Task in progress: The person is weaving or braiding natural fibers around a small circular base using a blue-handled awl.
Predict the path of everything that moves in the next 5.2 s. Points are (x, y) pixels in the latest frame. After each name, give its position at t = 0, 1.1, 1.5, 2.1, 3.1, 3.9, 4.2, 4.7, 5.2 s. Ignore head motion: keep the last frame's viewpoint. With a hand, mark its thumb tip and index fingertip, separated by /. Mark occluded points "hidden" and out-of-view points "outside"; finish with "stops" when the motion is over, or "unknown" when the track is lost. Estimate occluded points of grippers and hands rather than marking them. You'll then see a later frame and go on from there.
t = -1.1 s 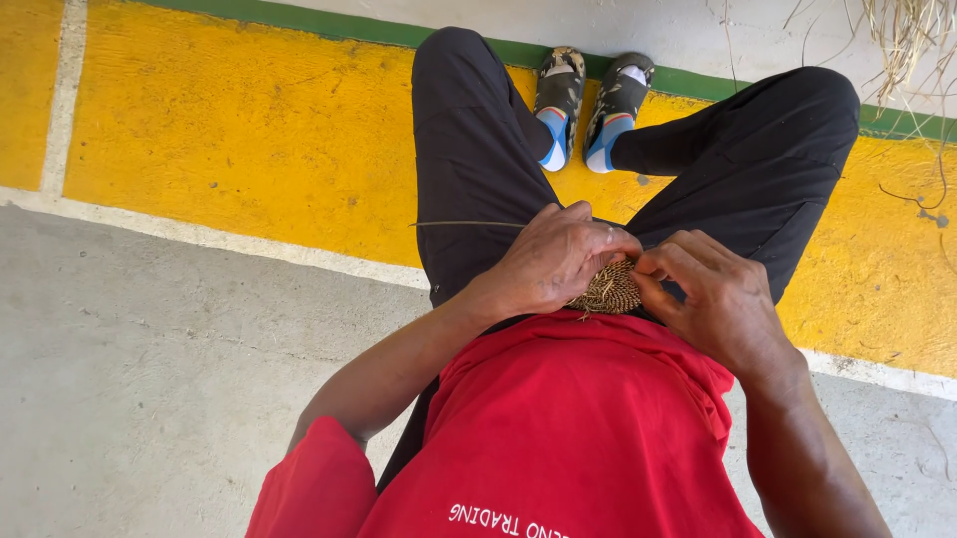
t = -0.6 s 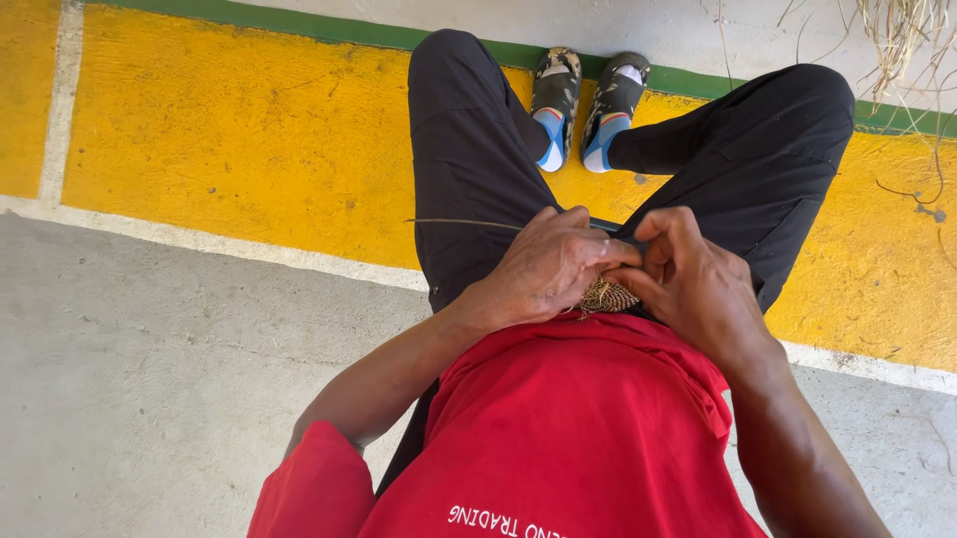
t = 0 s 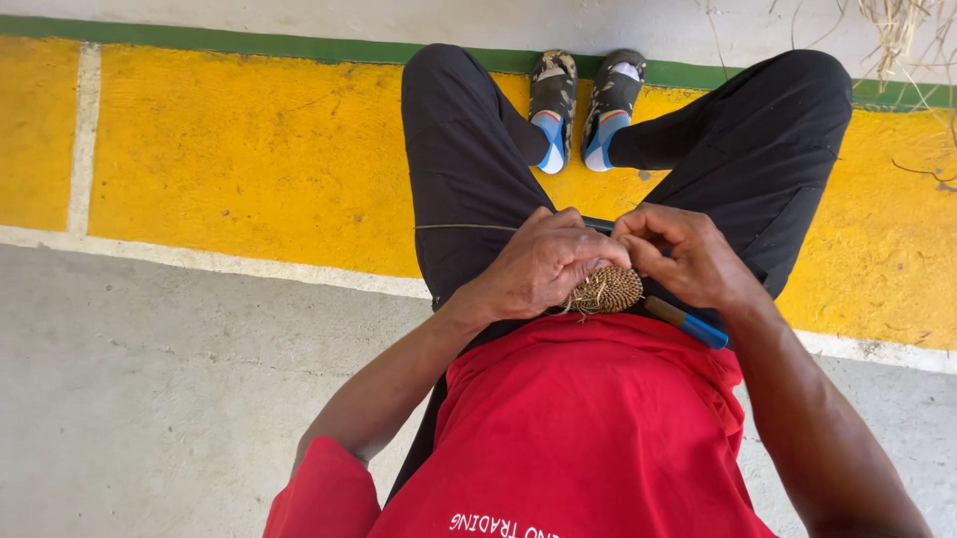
small round woven fiber base: (604, 287) (597, 275) (591, 269) (601, 282) (592, 259) (597, 263) (600, 258) (587, 251) (579, 226)
blue-handled awl: (683, 320) hidden hidden hidden (646, 294) (645, 296) (646, 291) (632, 293) (613, 253)
left hand: (607, 266)/(624, 261) (597, 246)/(611, 221) (582, 246)/(590, 229) (608, 260)/(628, 239) (592, 243)/(583, 227) (598, 254)/(586, 247) (597, 253)/(585, 247) (590, 243)/(579, 240) (581, 216)/(571, 215)
right hand: (625, 249)/(619, 244) (616, 258)/(613, 243) (613, 257)/(605, 239) (612, 258)/(612, 242) (622, 303)/(625, 255) (621, 300)/(622, 260) (620, 290)/(621, 254) (608, 287)/(602, 244) (668, 95)/(655, 103)

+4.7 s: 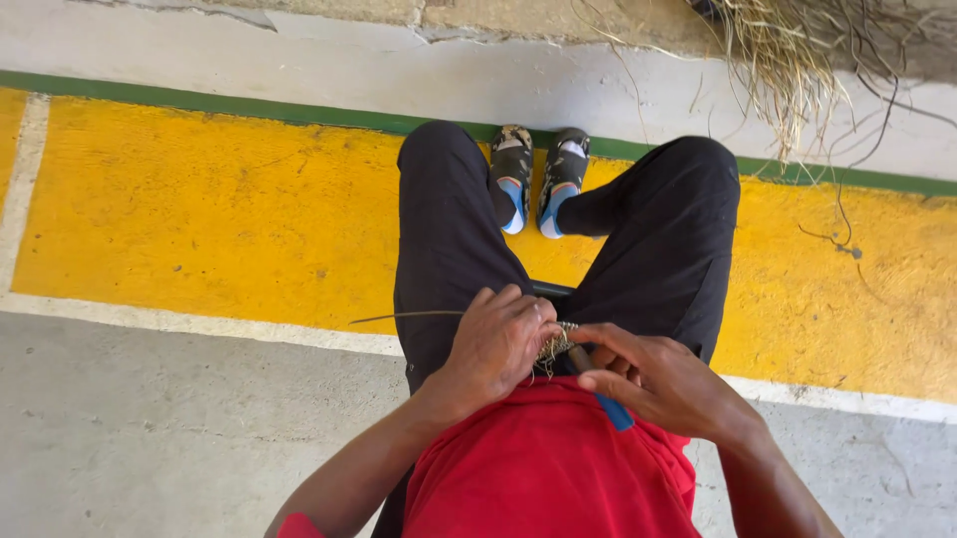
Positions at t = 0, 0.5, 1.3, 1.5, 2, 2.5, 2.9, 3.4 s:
small round woven fiber base: (555, 339) (545, 314) (557, 310) (557, 311) (561, 313) (568, 314) (568, 334) (581, 341)
blue-handled awl: (601, 387) (585, 356) (596, 343) (599, 344) (607, 348) (607, 359) (612, 378) (617, 390)
single pale fiber strand: hidden hidden hidden hidden hidden hidden (601, 273) (654, 273)
left hand: (557, 331)/(546, 328) (546, 304)/(537, 302) (555, 300)/(544, 297) (562, 297)/(548, 299) (567, 297)/(554, 297) (566, 295)/(559, 295) (576, 305)/(570, 284) (579, 308)/(580, 297)
right hand: (578, 377)/(568, 331) (615, 198)/(604, 202) (677, 13)/(681, 20) outside outside outside (632, 233)/(629, 224) (765, 252)/(768, 248)

